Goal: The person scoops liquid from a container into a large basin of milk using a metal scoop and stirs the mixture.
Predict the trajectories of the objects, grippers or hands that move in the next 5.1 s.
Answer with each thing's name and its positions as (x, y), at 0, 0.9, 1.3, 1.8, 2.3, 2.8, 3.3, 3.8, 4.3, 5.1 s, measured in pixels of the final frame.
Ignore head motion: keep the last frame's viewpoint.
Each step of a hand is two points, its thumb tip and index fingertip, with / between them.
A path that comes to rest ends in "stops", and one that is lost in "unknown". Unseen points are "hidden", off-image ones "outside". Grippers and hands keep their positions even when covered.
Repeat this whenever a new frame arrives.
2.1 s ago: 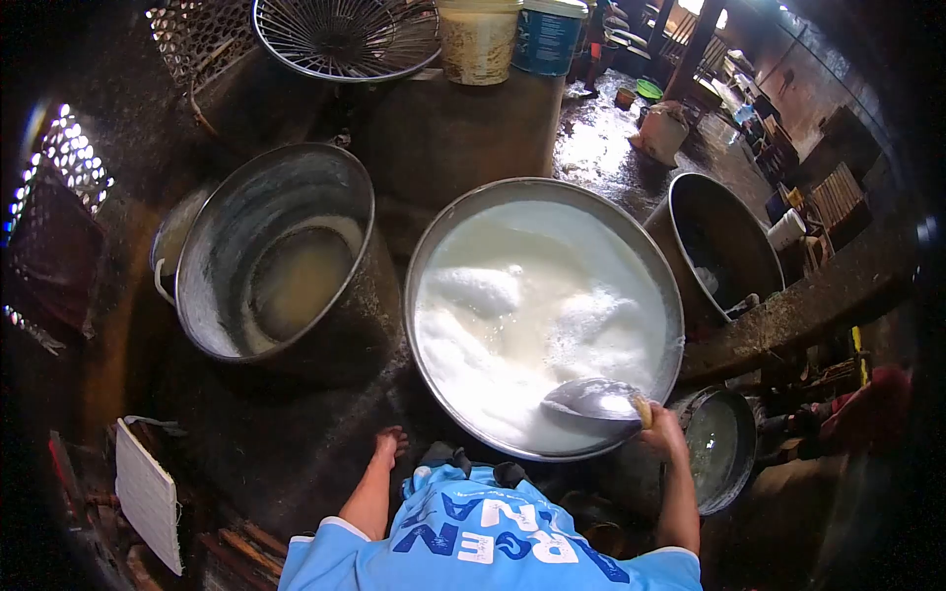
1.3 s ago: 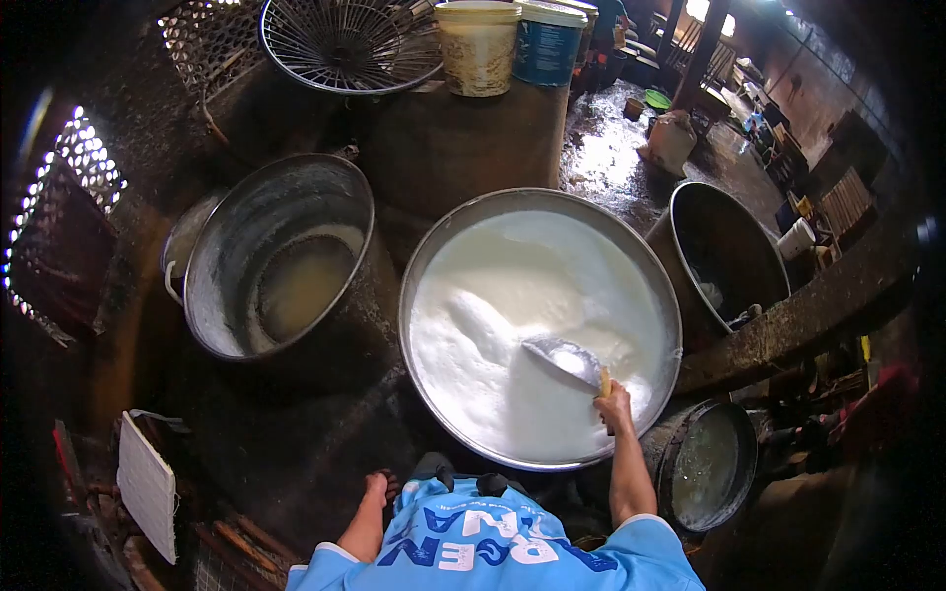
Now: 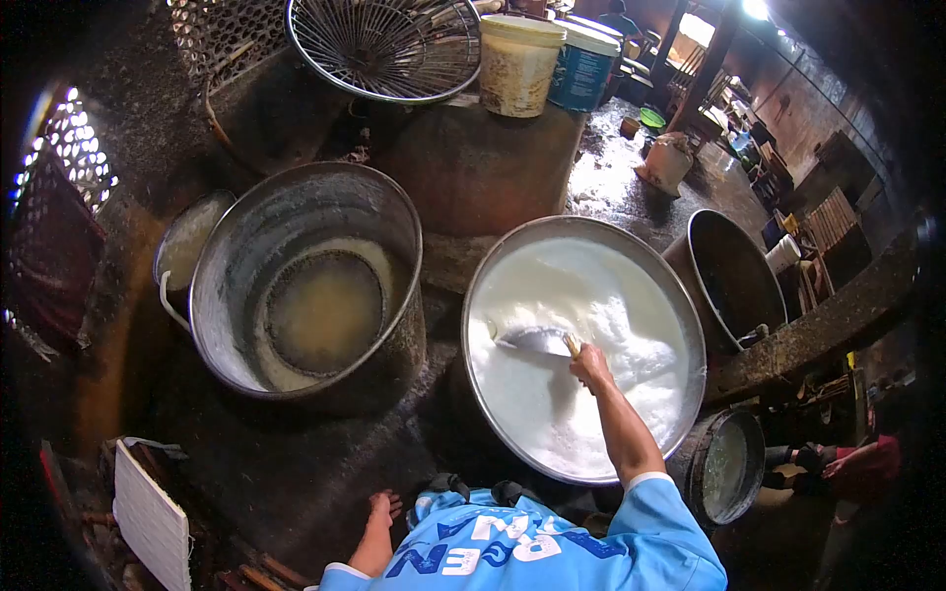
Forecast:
metal scoop with wooden handle: (538, 341) (686, 392) (649, 372) (573, 402) (549, 331) (551, 366) (627, 431) (672, 355) (591, 395) (540, 304)
left hand: (386, 492)/(392, 489) (458, 483)/(459, 481) (447, 505)/(450, 503) (426, 481)/(432, 479) (397, 467)/(403, 465) (394, 493)/(401, 491) (442, 469)/(444, 466) (447, 505)/(453, 503) (436, 500)/(441, 497) (395, 472)/(398, 469)
right hand: (578, 364)/(580, 361) (722, 424)/(722, 403) (677, 404)/(678, 394) (603, 441)/(605, 423) (603, 379)/(602, 352) (589, 390)/(592, 385) (669, 452)/(667, 437) (696, 393)/(701, 377) (621, 431)/(624, 417) (588, 344)/(589, 322)

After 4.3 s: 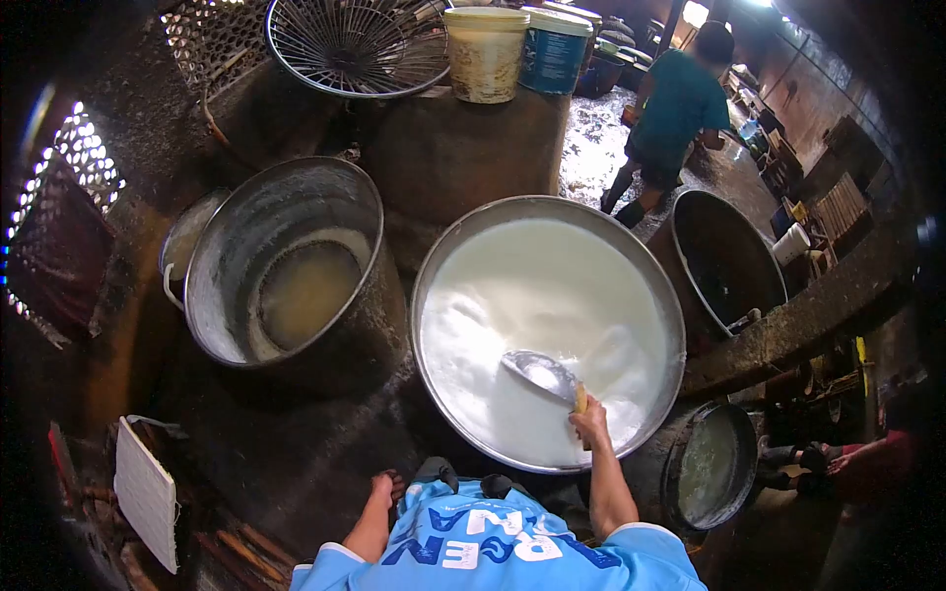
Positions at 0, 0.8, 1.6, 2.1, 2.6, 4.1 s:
metal scoop with wooden handle: (542, 375) (473, 277) (557, 407) (642, 359) (580, 369) (793, 499)
left hand: (389, 474)/(395, 471) (353, 444)/(358, 442) (379, 439)/(386, 437) (399, 482)/(403, 480) (385, 496)/(389, 493) (386, 439)/(391, 440)
right hand: (574, 416)/(579, 401) (520, 317)/(524, 295) (596, 429)/(597, 421) (685, 398)/(686, 374) (617, 403)/(618, 390) outside

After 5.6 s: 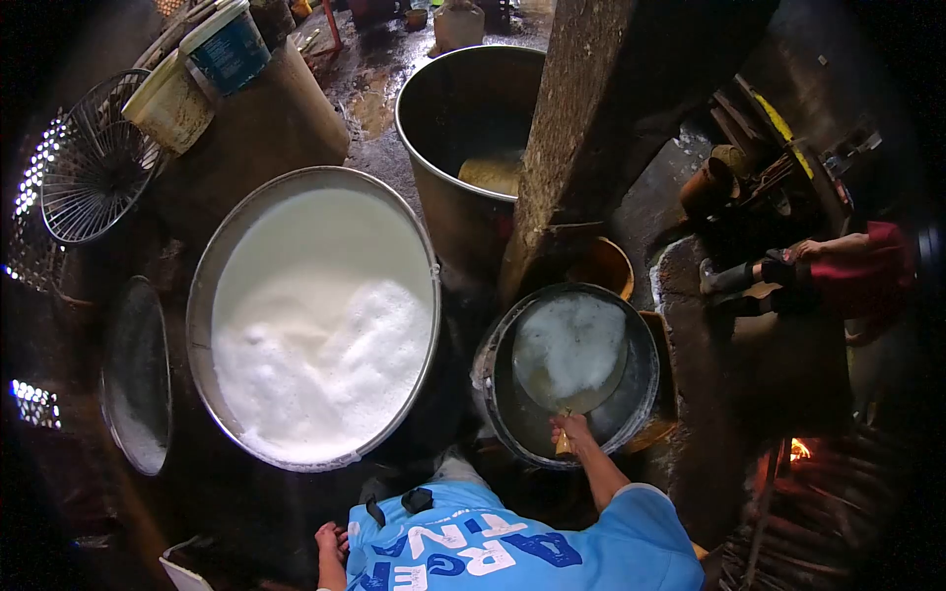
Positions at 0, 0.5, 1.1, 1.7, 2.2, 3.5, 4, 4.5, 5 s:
metal scoop with wooden handle: (571, 355) (563, 365) (315, 356) (290, 350) (451, 277) (570, 359) (527, 380) (300, 360) (287, 347)
left hand: (332, 523)/(334, 521) (342, 517)/(347, 517) (284, 514)/(286, 510) (295, 541)/(297, 539) (284, 485)/(287, 482) (335, 533)/(336, 529) (330, 516)/(333, 515) (277, 514)/(280, 511) (297, 536)/(301, 534)
right hand: (553, 421)/(556, 420) (577, 451)/(581, 445) (341, 432)/(345, 431) (316, 406)/(319, 406) (470, 368)/(489, 369) (555, 429)/(558, 430) (552, 466)/(555, 466) (326, 435)/(329, 434) (310, 406)/(311, 406)

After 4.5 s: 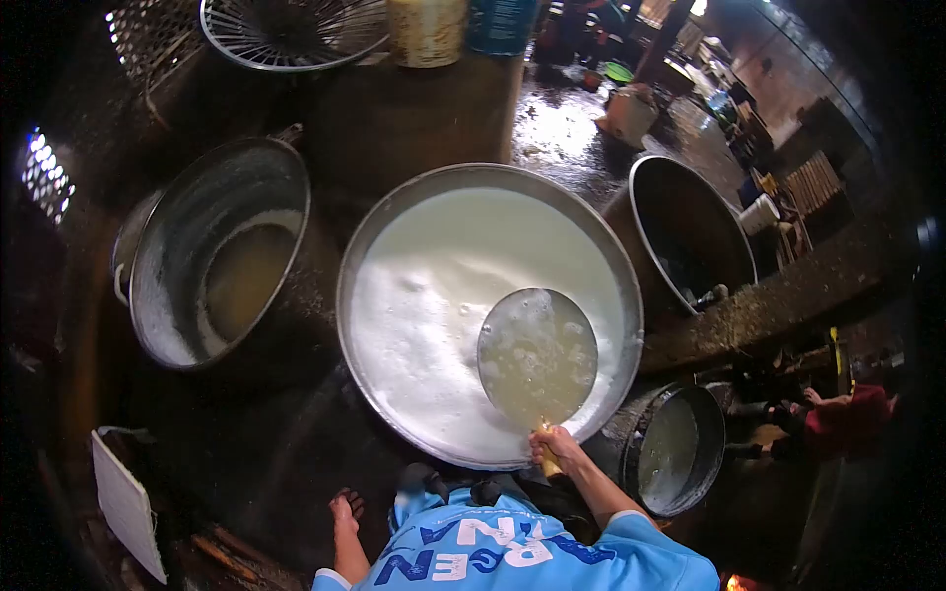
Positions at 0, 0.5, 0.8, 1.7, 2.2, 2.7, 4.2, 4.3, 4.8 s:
metal scoop with wooden handle: (537, 359) (485, 333) (552, 326) (661, 440) (649, 433) (689, 440) (468, 326) (473, 328) (551, 321)
left hand: (345, 492)/(348, 489) (343, 519)/(346, 517) (349, 488)/(354, 486) (447, 500)/(445, 498) (432, 536)/(428, 534) (449, 516)/(446, 514) (344, 533)/(344, 529) (348, 534)/(349, 532) (352, 507)/(353, 502)
right hand: (532, 438)/(535, 438) (482, 401)/(483, 401) (555, 389)/(560, 390) (640, 472)/(640, 475) (621, 466)/(621, 468) (667, 489)/(667, 490) (470, 393)/(472, 394) (478, 394)/(480, 394) (563, 380)/(565, 380)

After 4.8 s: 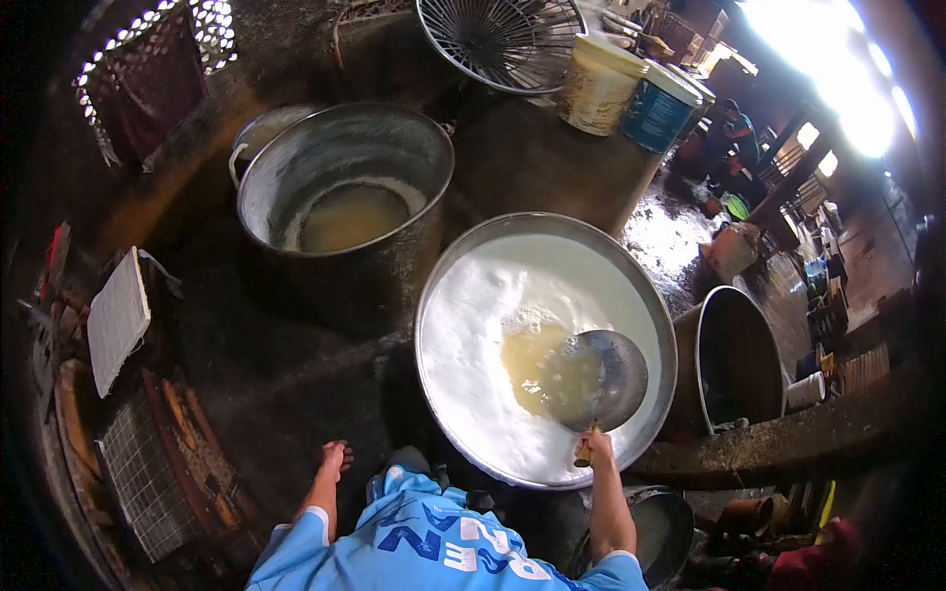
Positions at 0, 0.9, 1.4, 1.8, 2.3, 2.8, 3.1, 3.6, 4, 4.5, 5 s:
metal scoop with wooden handle: (597, 381) (522, 248) (492, 292) (513, 373) (567, 434) (632, 382) (580, 387) (495, 364) (481, 299) (494, 288) (513, 391)
left hand: (343, 445)/(346, 443) (307, 373)/(313, 374) (290, 388)/(294, 392) (324, 343)/(328, 344) (349, 397)/(355, 399) (335, 418)/(341, 419) (334, 412)/(340, 412) (331, 368)/(337, 369) (320, 352)/(326, 355) (307, 406)/(310, 409) (330, 358)/(334, 361)
right hand: (582, 434)/(583, 435) (553, 288)/(564, 274) (517, 319)/(524, 319) (537, 399)/(540, 400) (608, 476)/(617, 463) (648, 430)/(657, 424) (598, 433)/(607, 428) (509, 417)/(518, 417) (511, 359)/(521, 346) (523, 322)/(530, 318) (538, 425)/(546, 421)

